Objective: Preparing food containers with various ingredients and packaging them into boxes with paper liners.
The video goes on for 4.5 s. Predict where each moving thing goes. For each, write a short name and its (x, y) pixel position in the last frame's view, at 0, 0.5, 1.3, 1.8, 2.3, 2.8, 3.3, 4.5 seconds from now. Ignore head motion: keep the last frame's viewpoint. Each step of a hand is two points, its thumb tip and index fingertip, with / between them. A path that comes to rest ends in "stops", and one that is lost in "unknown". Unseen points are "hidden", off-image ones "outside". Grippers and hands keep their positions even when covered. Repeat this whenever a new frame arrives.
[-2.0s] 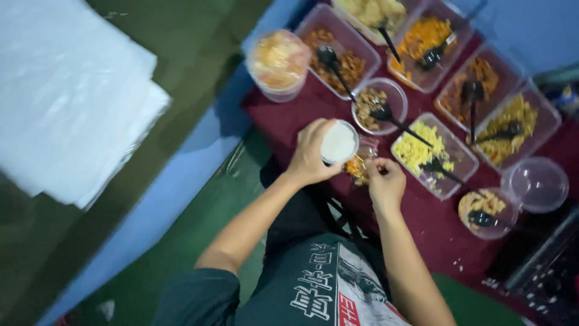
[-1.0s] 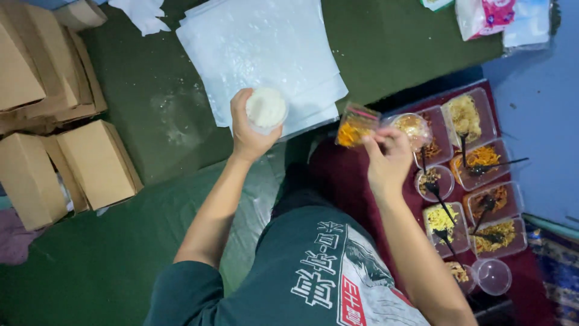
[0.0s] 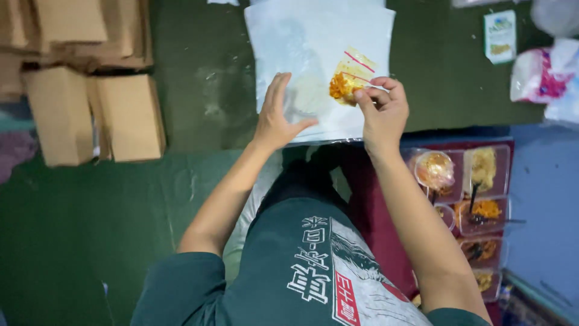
small zip bag of toppings: (350, 78) (324, 72) (267, 62) (300, 49) (300, 50) (231, 58) (222, 53) (207, 61)
brown cardboard clamshell box: (122, 25) (103, 12) outside (95, 21) (204, 58) (199, 55) (196, 62) (180, 71)
left hand: (317, 121)/(289, 76) (228, 112)/(223, 115) (120, 9)/outside (147, 38)/(82, 30) (238, 91)/(198, 82) (233, 83)/(196, 80) (200, 90)/(184, 81) (141, 100)/(145, 100)
right hand: (357, 91)/(375, 82) (334, 83)/(351, 68) (280, 76)/(297, 68) (311, 64)/(330, 54) (311, 63)/(328, 49) (243, 64)/(251, 52) (235, 58)/(244, 50) (219, 61)/(226, 53)

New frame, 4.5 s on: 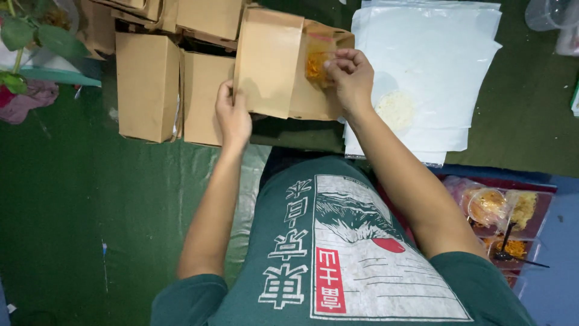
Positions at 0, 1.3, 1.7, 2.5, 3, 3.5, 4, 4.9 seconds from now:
small zip bag of toppings: (318, 62) (323, 58) (323, 64) (331, 63) (321, 60) stops
crumpled white tissue: outside outside outside outside outside (383, 104) (429, 137) (475, 167)
left hand: (243, 89)/(244, 89) (303, 59)/(300, 62) (298, 44)/(307, 42) (340, 28)/(329, 39) outside (379, 98)/(383, 99) (418, 136)/(419, 132) (441, 167)/(422, 175)
right hand: (327, 63)/(336, 56) (346, 55)/(344, 52) (379, 69)/(379, 60) (363, 99)/(362, 94) (394, 106)/(394, 99) (383, 95)/(384, 87) (433, 133)/(438, 137) (466, 158)/(474, 156)

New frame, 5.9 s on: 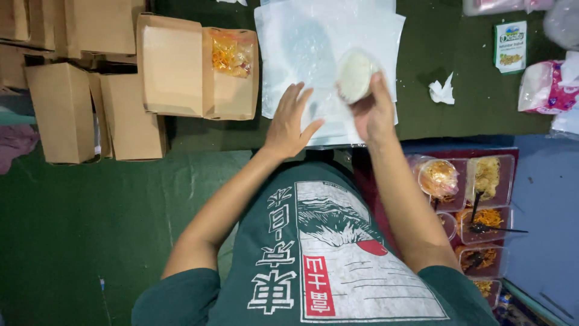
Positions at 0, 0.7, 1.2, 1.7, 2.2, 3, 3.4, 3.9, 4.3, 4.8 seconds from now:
clear plastic cup: (356, 76) (325, 62) (340, 55) (428, 58) stops
portion of white rice: (356, 76) (322, 63) (327, 55) stops
white wrapping paper sheet: (327, 63) (327, 63) (327, 63) (327, 63) (327, 65) (330, 58) (328, 52) (331, 46) stops
left hand: (322, 121)/(312, 91) (303, 138)/(304, 109) (298, 140)/(301, 112) (313, 129)/(310, 107) (313, 106)/(310, 107) (305, 55)/(294, 68) (305, 33)/(305, 19) (313, 14)/(315, 4) (302, 3)/(310, 3) (304, 11)/outside
right hand: (377, 75)/(365, 61) (311, 78)/(332, 41) (323, 66)/(352, 28) (404, 65)/(455, 37) (334, 123)/(343, 97) (342, 71)/(339, 78) (326, 94)/(331, 60) (326, 91)/(333, 57) stops

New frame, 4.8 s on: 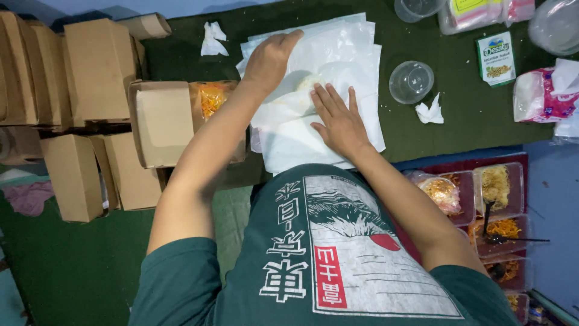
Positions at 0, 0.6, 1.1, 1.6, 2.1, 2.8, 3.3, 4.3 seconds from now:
white wrapping paper sheet: (313, 77) (313, 77) (315, 78) (316, 83) (313, 82) (316, 85) (312, 89) (313, 94)
left hand: (281, 53)/(299, 32) (277, 49)/(282, 44) (302, 49)/(303, 36) (303, 81)/(306, 80) (294, 42)/(298, 26) (303, 81)/(302, 82) (309, 93)/(307, 91) (284, 43)/(299, 37)
right hand: (313, 124)/(312, 92) (314, 124)/(313, 93) (313, 124)/(313, 93) (317, 119)/(314, 93) (316, 124)/(314, 96) (322, 117)/(315, 93) (327, 91)/(325, 68) (333, 103)/(325, 97)

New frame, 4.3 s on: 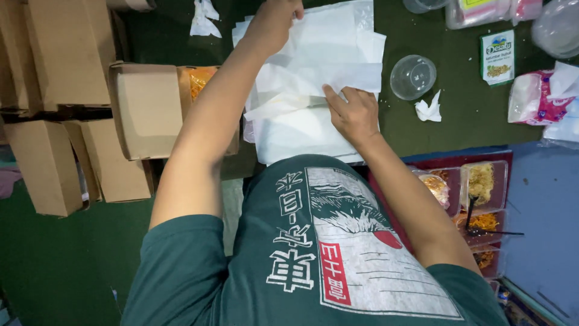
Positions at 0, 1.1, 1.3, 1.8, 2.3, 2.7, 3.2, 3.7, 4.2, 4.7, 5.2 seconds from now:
white wrapping paper sheet: (312, 83) (312, 86) (312, 86) (310, 86) (308, 86) (309, 86) (301, 87) (299, 88) (296, 87) (295, 96) (311, 109)
left hand: (282, 25)/(299, 19) (296, 76)/(296, 78) (303, 64)/(299, 67) (298, 102)/(301, 96) (304, 107)/(293, 106) (287, 77)/(277, 73) (287, 86)/(273, 83) (291, 86)/(276, 88) (267, 47)/(266, 34) (271, 39)/(272, 42) (262, 38)/(272, 42)
right hand: (333, 95)/(325, 88) (327, 87)/(324, 79) (321, 104)/(321, 103) (317, 104)/(319, 95) (326, 97)/(319, 89) (337, 94)/(326, 92) (306, 112)/(298, 80) (307, 107)/(300, 84) (302, 113)/(299, 77) (305, 113)/(302, 86) (316, 112)/(313, 95)

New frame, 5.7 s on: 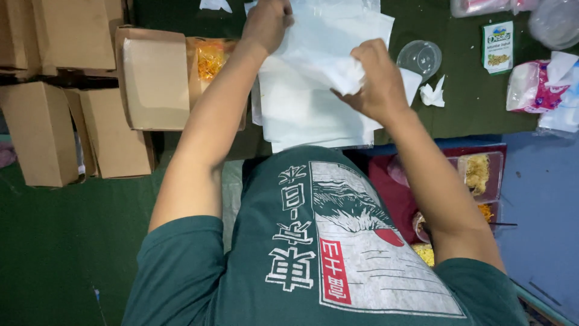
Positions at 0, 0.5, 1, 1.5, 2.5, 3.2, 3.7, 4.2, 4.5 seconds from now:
portion of white rice: (348, 74) (366, 64) (366, 102) (355, 96) (419, 52) (439, 77) hidden hidden hidden
white wrapping paper sheet: (346, 74) (358, 55) (359, 89) (357, 100) (421, 52) (439, 78) (320, 64) (318, 70) (323, 69)
white wrapping paper sheet: (312, 36) (306, 98) (306, 127) (308, 143) (347, 133) (331, 92) (333, 132) stops
left hand: (291, 18)/(288, 20) (307, 62)/(293, 60) (301, 90)/(282, 91) (317, 100)/(315, 100) (295, 30)/(293, 27) (299, 68)/(276, 46) (321, 117)/(293, 95) (298, 99)/(289, 99) (309, 74)/(329, 40)
right hand: (334, 91)/(351, 56) (355, 93)/(369, 39) (372, 70)/(349, 60) (344, 59)/(344, 70) (428, 14)/(414, 15) (434, 27)/(432, 27) (303, 67)/(314, 66) (319, 76)/(315, 55) (341, 68)/(333, 67)

